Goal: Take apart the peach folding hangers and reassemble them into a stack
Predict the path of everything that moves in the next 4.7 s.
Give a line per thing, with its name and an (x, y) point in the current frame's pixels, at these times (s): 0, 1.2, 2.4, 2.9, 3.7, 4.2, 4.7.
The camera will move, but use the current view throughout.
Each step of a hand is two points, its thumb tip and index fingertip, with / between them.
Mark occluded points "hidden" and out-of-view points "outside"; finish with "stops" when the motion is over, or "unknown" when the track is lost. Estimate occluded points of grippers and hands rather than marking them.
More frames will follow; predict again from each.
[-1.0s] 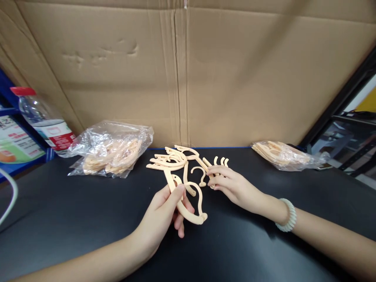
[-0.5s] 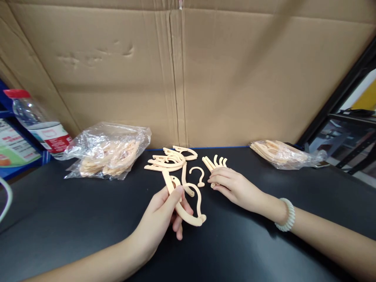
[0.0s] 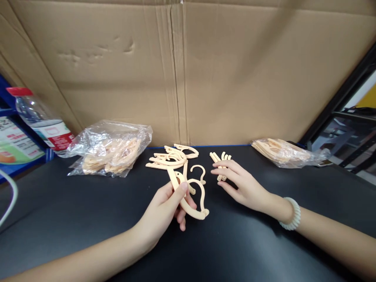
peach curved hanger arm: (182, 202) (193, 182) hidden hidden (160, 212) (179, 206) (186, 214)
peach hanger hook: (202, 189) (213, 194) hidden (185, 247) (193, 211) (197, 194) (203, 199)
small peach hanger extension: (180, 179) (203, 171) (229, 226) (229, 230) (246, 152) (236, 166) (236, 169)
bunch of small peach hanger extensions: (226, 157) (230, 166) stops
left hand: (192, 181)/(191, 197) (198, 192)/(201, 191) (198, 204)/(199, 205) (197, 205)/(193, 212) (184, 175)/(183, 191) (178, 173)/(175, 186) (187, 179)/(183, 191)
right hand: (222, 182)/(212, 177) (222, 197)/(207, 174) (209, 204)/(212, 223) (207, 207)/(215, 227) (244, 153)/(237, 153) (239, 165)/(228, 165) (215, 239)/(200, 220)

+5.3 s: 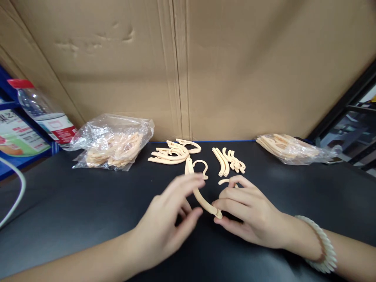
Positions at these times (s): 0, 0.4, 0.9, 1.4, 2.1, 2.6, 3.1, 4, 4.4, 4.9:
peach curved hanger arm: (197, 194) (189, 196) (188, 200) (182, 178) (188, 171) (190, 174) (187, 171) (189, 159) stops
peach hanger hook: (231, 183) (231, 188) (226, 192) (229, 186) (225, 181) (209, 164) (207, 165) (210, 163) stops
peach curved hanger arm: (187, 168) (187, 168) (187, 168) (187, 168) (187, 168) (193, 171) (192, 169) (194, 158) stops
bunch of small peach hanger extensions: (234, 161) (234, 161) (234, 161) (234, 161) (234, 161) (234, 161) (234, 161) (238, 164) (233, 153) (231, 146)
left hand: (195, 208)/(205, 185) (206, 219)/(205, 224) (205, 222)/(200, 231) (190, 198)/(192, 201) (195, 195)/(197, 182) (195, 197)/(196, 190) (195, 191)/(192, 190) (197, 179)/(197, 175) (196, 180)/(196, 176) (199, 184)/(199, 172)
right hand: (219, 213)/(216, 215) (217, 219)/(216, 225) (209, 231)/(215, 235) (217, 199)/(213, 198) (217, 193)/(213, 191) (206, 180)/(201, 179) (207, 180)/(201, 179) (228, 179)/(220, 152) (230, 159)/(223, 147) (227, 153)/(223, 143)

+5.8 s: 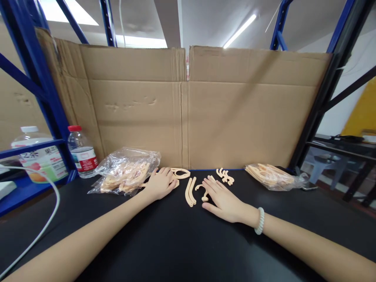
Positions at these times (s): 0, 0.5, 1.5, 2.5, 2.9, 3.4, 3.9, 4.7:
peach curved hanger arm: (187, 193) (189, 184) (187, 173) (188, 179) stops
peach hanger hook: (204, 189) (204, 189) (202, 181) (206, 175) stops
peach curved hanger arm: (191, 191) (193, 183) (190, 172) (191, 179) stops
peach hanger hook: (206, 189) (206, 189) (202, 183) (206, 176) stops
bunch of folded peach hangers: (157, 182) (160, 179) (160, 179) (157, 181) (147, 197) (171, 201) (172, 195) (169, 196)
peach folding hanger: (179, 173) (176, 170) (176, 170) (175, 175) (179, 196) (200, 232) (203, 224) (201, 218)
peach curved hanger arm: hidden hidden hidden hidden hidden (212, 231) (219, 225) hidden
left hand: (176, 178)/(175, 176) (196, 205)/(198, 197) (194, 185)/(194, 185) (176, 183)/(175, 179) (174, 207)/(175, 202) (180, 231)/(189, 226) (170, 210)/(182, 197) (194, 230)/(203, 222)
right hand: (202, 205)/(202, 184) (211, 198)/(205, 180) (203, 193)/(200, 193) (210, 201)/(202, 202) (211, 204)/(201, 202) (211, 255)/(207, 229) (229, 213)/(211, 219) (209, 217)/(210, 221)

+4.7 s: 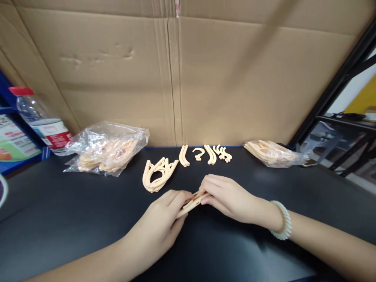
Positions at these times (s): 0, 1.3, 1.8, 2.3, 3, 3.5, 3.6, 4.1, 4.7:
peach folding hanger: (191, 204) (175, 197) (180, 203) (164, 228) (160, 228) (158, 232) (158, 223) (169, 205) (178, 201)
small peach hanger extension: hidden (215, 154) (216, 167) (209, 184) (205, 181) (216, 192) (215, 174) (217, 148) (227, 153)
peach curved hanger arm: hidden (199, 193) (189, 200) (176, 221) (173, 221) (172, 226) (171, 213) (180, 202) (187, 199)
left hand: (184, 212)/(195, 204) (178, 186)/(179, 191) (186, 195)/(183, 203) (192, 201)/(191, 209) (192, 200)/(187, 216) (193, 204)/(184, 222) (190, 195)/(188, 211) (172, 169)/(186, 175) (184, 181)/(188, 173)
right hand: (201, 200)/(203, 203) (211, 170)/(216, 173) (203, 186)/(204, 182) (196, 197)/(197, 199) (191, 199)/(194, 201) (199, 195)/(195, 206) (202, 184)/(199, 190) (213, 160)/(212, 153) (227, 151)/(224, 150)

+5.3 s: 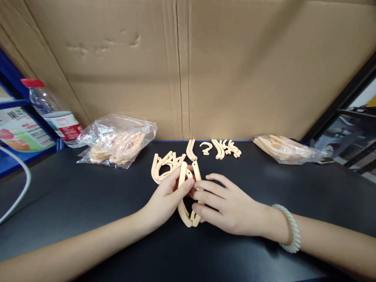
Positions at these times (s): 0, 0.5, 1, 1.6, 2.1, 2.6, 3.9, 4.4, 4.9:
peach folding hanger: (189, 197) (192, 189) (188, 186) (181, 182) (183, 186) (181, 186) (185, 190) (189, 187) (184, 191)
peach curved hanger arm: (199, 192) (214, 177) (227, 173) (234, 171) (229, 144) (218, 145) (223, 149) stops
small peach hanger extension: hidden hidden hidden hidden hidden hidden (181, 169) (195, 166) (212, 171)
left hand: (196, 179)/(197, 178) (196, 183)/(194, 191) (192, 178)/(193, 188) (181, 169)/(183, 183) (188, 173)/(187, 186) (185, 173)/(185, 185) (191, 176)/(189, 183) (196, 184)/(196, 175) (189, 179)/(190, 180)
right hand: (198, 214)/(197, 212) (208, 193)/(205, 195) (213, 190)/(209, 196) (214, 188)/(213, 197) (223, 153)/(220, 155) (215, 153)/(212, 157) (203, 195)/(192, 195) (203, 187)/(192, 177) (211, 165)/(206, 157)

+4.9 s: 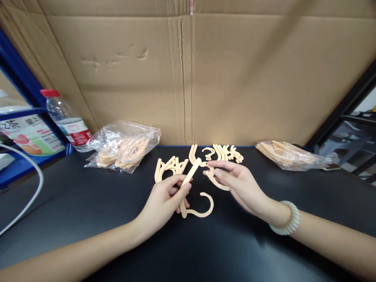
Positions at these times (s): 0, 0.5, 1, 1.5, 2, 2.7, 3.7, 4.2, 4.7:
peach folding hanger: (187, 196) (174, 219) (172, 221) (170, 228) (160, 234) (197, 193) (191, 186) (198, 201) (197, 209)
small peach hanger extension: (214, 177) (217, 203) (216, 214) (215, 217) (208, 198) (238, 142) (237, 155) stops
left hand: (192, 184)/(193, 185) (190, 189)/(197, 181) (191, 191)/(191, 194) (186, 194)/(188, 198) (189, 189)/(187, 198) (176, 170)/(179, 174) (172, 168)/(174, 175) (192, 203)/(205, 196) (194, 207)/(193, 217)
right hand: (214, 171)/(209, 163) (206, 193)/(198, 193) (198, 191)/(201, 207) (199, 196)/(204, 212) (203, 197)/(206, 212) (241, 143)/(235, 142) (209, 192)/(203, 182) (202, 207)/(208, 204) (200, 219)/(208, 210)

